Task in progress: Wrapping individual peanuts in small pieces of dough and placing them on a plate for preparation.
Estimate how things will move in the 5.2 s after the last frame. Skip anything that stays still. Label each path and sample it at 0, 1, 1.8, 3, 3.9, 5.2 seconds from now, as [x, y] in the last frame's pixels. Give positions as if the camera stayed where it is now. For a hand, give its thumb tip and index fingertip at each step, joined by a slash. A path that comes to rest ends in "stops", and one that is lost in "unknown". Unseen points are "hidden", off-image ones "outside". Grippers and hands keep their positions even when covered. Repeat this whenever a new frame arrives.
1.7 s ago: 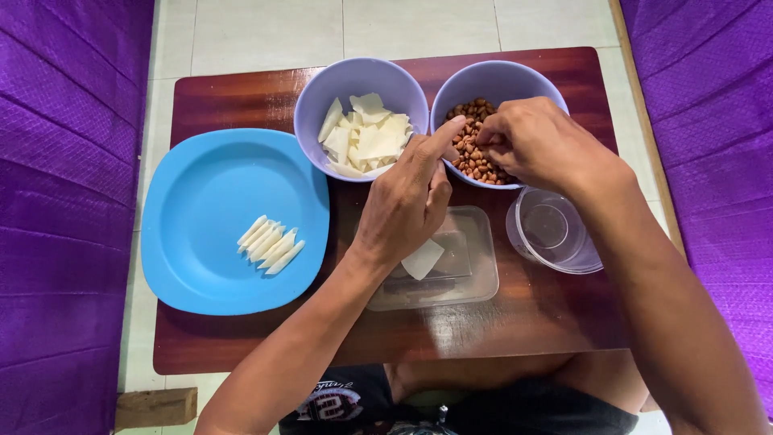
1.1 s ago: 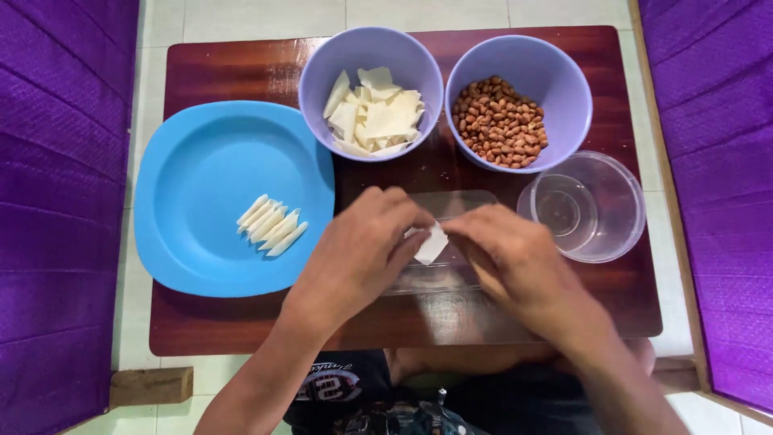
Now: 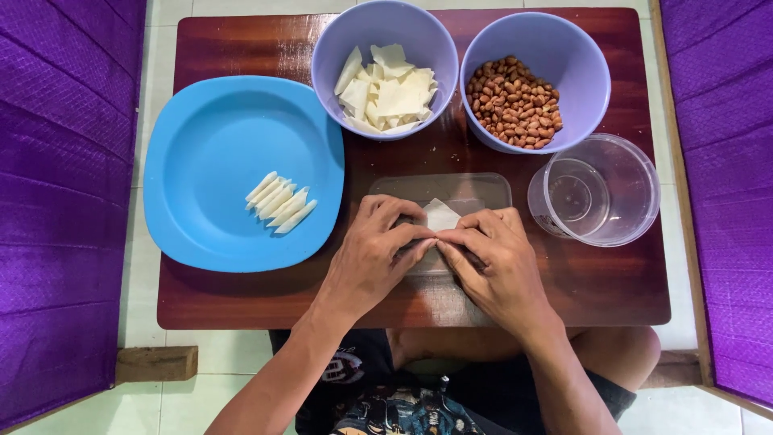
small white dough wrapper: [440, 221] [438, 219] [437, 214] [436, 211] [431, 210] [435, 170]
left hand: [429, 239]/[426, 238] [427, 237]/[427, 233] [428, 231]/[428, 231] [431, 224]/[431, 221] [428, 219]/[424, 219] [433, 175]/[439, 162]
right hand: [441, 243]/[438, 238] [436, 240]/[434, 233] [436, 230]/[436, 229] [443, 222]/[443, 220] [442, 213]/[440, 216] [448, 174]/[433, 168]

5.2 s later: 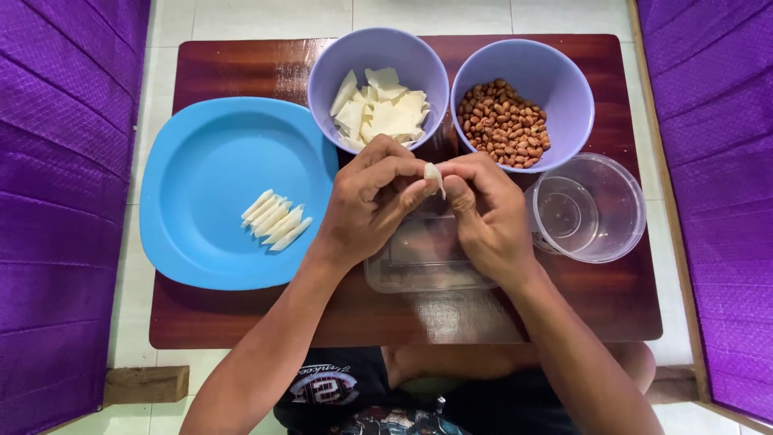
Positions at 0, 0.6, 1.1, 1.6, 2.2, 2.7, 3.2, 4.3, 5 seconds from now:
small white dough wrapper: [432, 176] [433, 188] [427, 191] [416, 202] [420, 220] [434, 204] [434, 207] [444, 207] [428, 200]
left hand: [430, 181]/[436, 169] [438, 197]/[433, 190] [435, 202]/[428, 193] [422, 218]/[413, 203] [440, 248]/[436, 211] [419, 208]/[422, 195] [430, 210]/[435, 202] [425, 209]/[433, 204] [410, 198]/[411, 192]
right hand: [445, 180]/[430, 175] [440, 193]/[438, 183] [436, 202]/[436, 197] [433, 216]/[424, 205] [425, 224]/[415, 221] [442, 207]/[443, 203] [437, 211]/[440, 205] [432, 213]/[438, 196] [442, 209]/[446, 203]

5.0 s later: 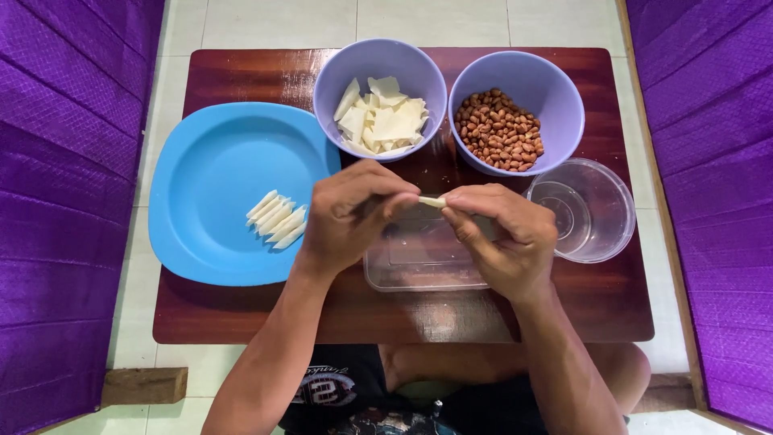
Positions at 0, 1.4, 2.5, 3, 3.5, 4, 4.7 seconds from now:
small white dough wrapper: [431, 202] [420, 203] [324, 214] [235, 195] [234, 195] [232, 192] hidden
left hand: [414, 199]/[415, 193] [429, 210]/[432, 200] [255, 175]/[260, 171] [229, 199]/[234, 192] [228, 200]/[237, 197] [223, 195]/[232, 190] [283, 163]/[291, 157]
right hand: [444, 210]/[449, 204] [437, 207]/[439, 202] [349, 208]/[341, 208] [248, 186]/[258, 195] [251, 187]/[256, 195] [249, 187]/[254, 194] [357, 152]/[336, 145]

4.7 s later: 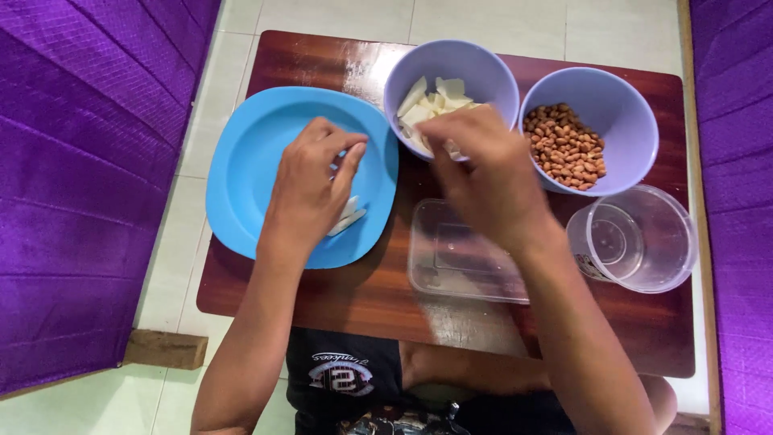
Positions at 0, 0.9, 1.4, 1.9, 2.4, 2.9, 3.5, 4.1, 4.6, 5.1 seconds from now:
small white dough wrapper: hidden hidden [480, 154] [478, 169] [488, 155] [480, 152] [495, 153] [493, 143] [466, 183] [492, 166]
left hand: [361, 145]/[367, 141] [421, 96]/[431, 76] [469, 149]/[485, 127] [490, 156]/[500, 124] [470, 138]/[492, 123] [462, 146]/[491, 127] [497, 173]/[503, 132] [476, 145]/[477, 104] [496, 200]/[479, 180] [472, 158]/[482, 152]
right hand: [436, 143]/[419, 133] [447, 133]/[442, 133] [498, 145]/[491, 148] [489, 167]/[497, 147] [504, 153]/[500, 119] [500, 155]/[489, 148] [510, 163]/[505, 149] [509, 144]/[517, 118] [498, 192]/[483, 187] [513, 169]/[505, 153]

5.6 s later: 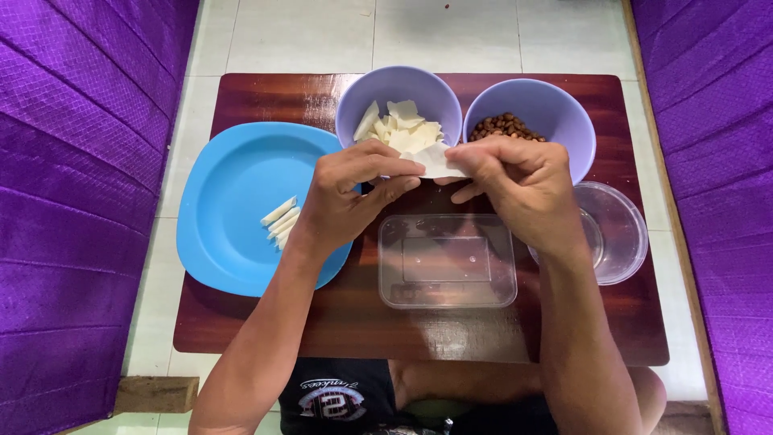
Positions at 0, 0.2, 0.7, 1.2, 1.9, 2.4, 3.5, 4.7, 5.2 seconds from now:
small white dough wrapper: [432, 162] [425, 166] [428, 186] [434, 182] [431, 188] [425, 194] [437, 176] [435, 174] [425, 184]
left hand: [414, 175]/[423, 169] [418, 185]/[415, 137] [417, 182]/[424, 173] [409, 177]/[417, 171] [407, 180]/[410, 172] [427, 218]/[427, 156] [396, 162]/[407, 149] [429, 211]/[426, 151] [413, 183]/[421, 167]
right hand: [467, 153]/[455, 152] [445, 175]/[443, 149] [435, 194]/[434, 172] [449, 185]/[453, 167] [443, 188]/[439, 175] [446, 185]/[428, 175] [476, 160]/[460, 163] [463, 173]/[456, 148] [436, 212]/[430, 173]

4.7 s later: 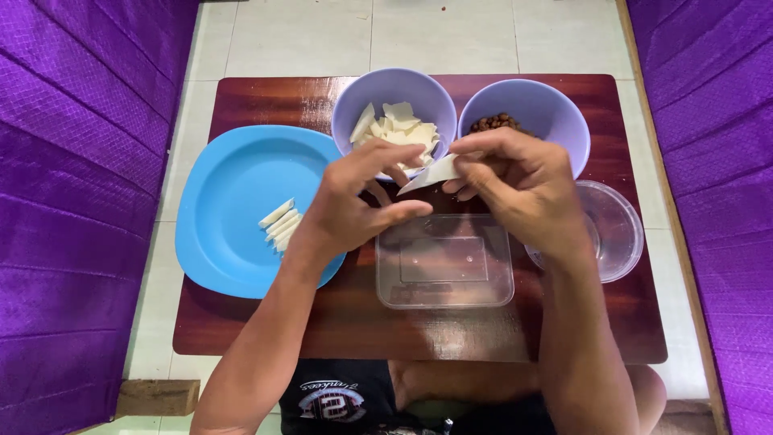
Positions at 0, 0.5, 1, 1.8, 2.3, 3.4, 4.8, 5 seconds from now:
small white dough wrapper: [432, 174] [422, 184] [434, 172] [421, 205] [454, 193] [441, 185] [418, 170] [419, 172]
left hand: [427, 211]/[423, 151] [410, 183]/[418, 167] [414, 186]/[413, 175] [420, 181]/[424, 176] [462, 171]/[441, 182] [429, 166]/[427, 178] [423, 180]/[415, 181] [429, 181]/[417, 184]
right hand: [460, 173]/[452, 148] [433, 212]/[427, 173] [451, 171]/[442, 160] [431, 187]/[418, 193] [465, 157]/[457, 172] [446, 168]/[449, 167] [418, 177]/[418, 154] [422, 171]/[422, 162]

